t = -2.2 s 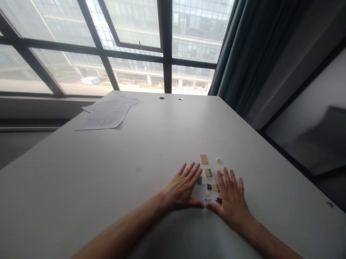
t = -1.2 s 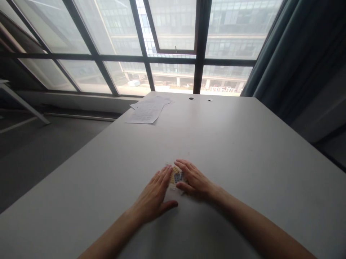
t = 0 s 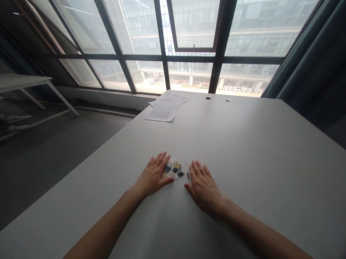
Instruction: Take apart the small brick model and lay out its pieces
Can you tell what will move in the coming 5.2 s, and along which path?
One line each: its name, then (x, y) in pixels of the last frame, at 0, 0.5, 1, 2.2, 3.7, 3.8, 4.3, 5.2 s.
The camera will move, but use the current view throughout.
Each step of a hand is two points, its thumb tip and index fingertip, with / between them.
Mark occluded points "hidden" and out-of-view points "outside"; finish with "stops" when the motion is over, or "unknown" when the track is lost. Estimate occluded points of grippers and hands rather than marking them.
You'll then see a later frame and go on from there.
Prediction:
pile of small toy bricks: (174, 170) (174, 166) (180, 166) (175, 165) (213, 167) (220, 168) (216, 162) (213, 157)
left hand: (172, 178)/(170, 157) (173, 170)/(172, 156) (184, 172)/(182, 157) (166, 169)/(168, 141) (216, 171)/(218, 159) (220, 168)/(221, 154) (208, 173)/(215, 164) (202, 159)/(200, 154)
right hand: (185, 183)/(189, 164) (180, 165)/(178, 154) (186, 170)/(181, 160) (329, 204)/(282, 171) (207, 183)/(216, 160) (212, 181)/(223, 160) (213, 167)/(215, 151) (218, 168)/(219, 154)

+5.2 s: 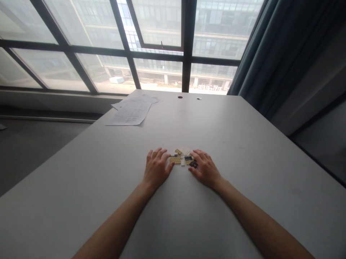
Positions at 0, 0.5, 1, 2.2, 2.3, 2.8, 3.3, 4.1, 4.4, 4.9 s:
long tan brick: (175, 162) (176, 161) (175, 158) (170, 171) (171, 178) (168, 187) (173, 185) (176, 190) (174, 192) (171, 187)
left hand: (173, 162)/(172, 157) (171, 165)/(174, 165) (176, 166)/(174, 166) (172, 174)/(172, 167) (172, 182)/(173, 173) (166, 194)/(170, 179) (168, 184)/(171, 186) (171, 197)/(176, 194) (173, 196)/(176, 194) (170, 194)/(173, 192)
right hand: (190, 167)/(190, 154) (186, 181)/(184, 165) (184, 184)/(183, 167) (189, 177)/(187, 167) (189, 177)/(187, 167) (188, 178)/(185, 168) (178, 184)/(175, 183) (180, 183)/(176, 185) (177, 185)/(172, 186) (179, 171)/(176, 165)

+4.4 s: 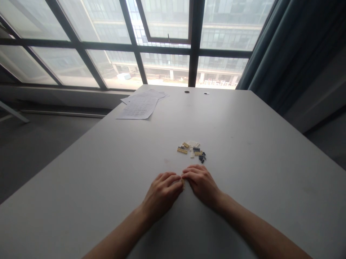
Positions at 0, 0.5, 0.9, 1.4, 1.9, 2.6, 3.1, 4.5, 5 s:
long tan brick: (182, 183) (180, 178) (179, 178) (177, 178) hidden hidden (179, 182) (177, 179) (177, 179)
long tan brick: (182, 151) (182, 151) (182, 155) (182, 161) (192, 170) (194, 174) (194, 175) (180, 179) (180, 179)
left hand: (181, 187)/(185, 185) (179, 185)/(181, 184) (179, 185)/(181, 184) (177, 182)/(179, 176) (193, 177)/(191, 164) (193, 182)/(193, 169) (190, 183)/(190, 163) (176, 186)/(179, 171) (177, 186)/(178, 171)
right hand: (186, 177)/(180, 178) (187, 164)/(184, 158) (183, 157)/(182, 158) (187, 160)/(183, 160) (195, 175)/(195, 171) (194, 182)/(196, 173) (196, 180)/(193, 167) (182, 184)/(180, 171) (181, 184)/(180, 171)

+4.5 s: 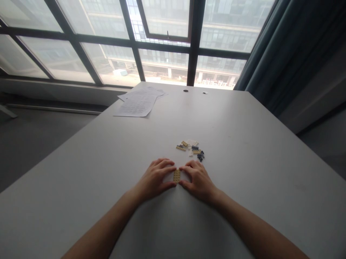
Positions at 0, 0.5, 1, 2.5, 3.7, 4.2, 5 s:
long tan brick: (181, 149) (181, 149) (181, 149) (183, 159) (196, 186) (184, 177) (182, 176)
left hand: (175, 184)/(177, 169) (175, 184)/(177, 169) (173, 162)/(175, 154) (179, 158)/(179, 159) (189, 180)/(194, 176) (176, 186)/(177, 168) (178, 183)/(180, 170)
right hand: (181, 181)/(179, 169) (180, 182)/(179, 169) (198, 180)/(195, 171) (202, 178)/(198, 171) (194, 196)/(194, 175) (182, 187)/(183, 168) (182, 183)/(182, 169)

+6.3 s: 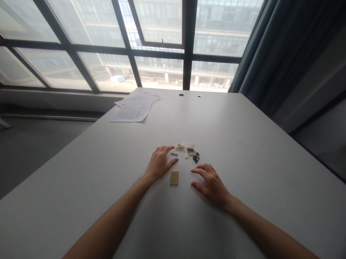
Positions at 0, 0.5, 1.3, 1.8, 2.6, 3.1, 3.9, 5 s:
short tan brick block: (180, 147) (181, 146) (197, 173) (197, 173) (186, 174) stops
left hand: (176, 159)/(175, 148) (182, 147)/(182, 145) (196, 178)/(200, 168) (197, 178)/(199, 168) (184, 177)/(189, 173) (188, 181)/(191, 168) (190, 184)/(190, 168) (164, 153)/(164, 153)
right hand: (194, 183)/(191, 173) (200, 178)/(198, 171) (197, 177)/(198, 179) (200, 174)/(199, 175) (201, 174)/(199, 173) (201, 175)/(199, 174) (204, 171)/(202, 169) (195, 150)/(188, 149)

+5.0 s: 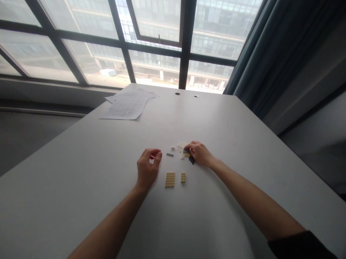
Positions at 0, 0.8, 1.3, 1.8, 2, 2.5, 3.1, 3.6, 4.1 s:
grey brick: (187, 150) (185, 165) (187, 167) (188, 176) stops
grey brick: (170, 155) (170, 155) (170, 155) (170, 155) (170, 155) (170, 155) (178, 160) (187, 176) (195, 175)
left hand: (160, 154)/(160, 154) (185, 171)/(185, 160) (186, 172)/(184, 162) (182, 181)/(185, 173) (184, 182)/(185, 173) (174, 161)/(172, 154) (176, 161)/(177, 162) (189, 173)/(186, 173) (180, 166)/(178, 168)
right hand: (191, 151)/(184, 150) (188, 168)/(184, 159) (188, 172)/(186, 163) (187, 182)/(185, 173) (186, 183)/(184, 172) (190, 175)/(189, 165) (195, 172)/(193, 166) (188, 181)/(189, 178) (195, 181)/(194, 171)

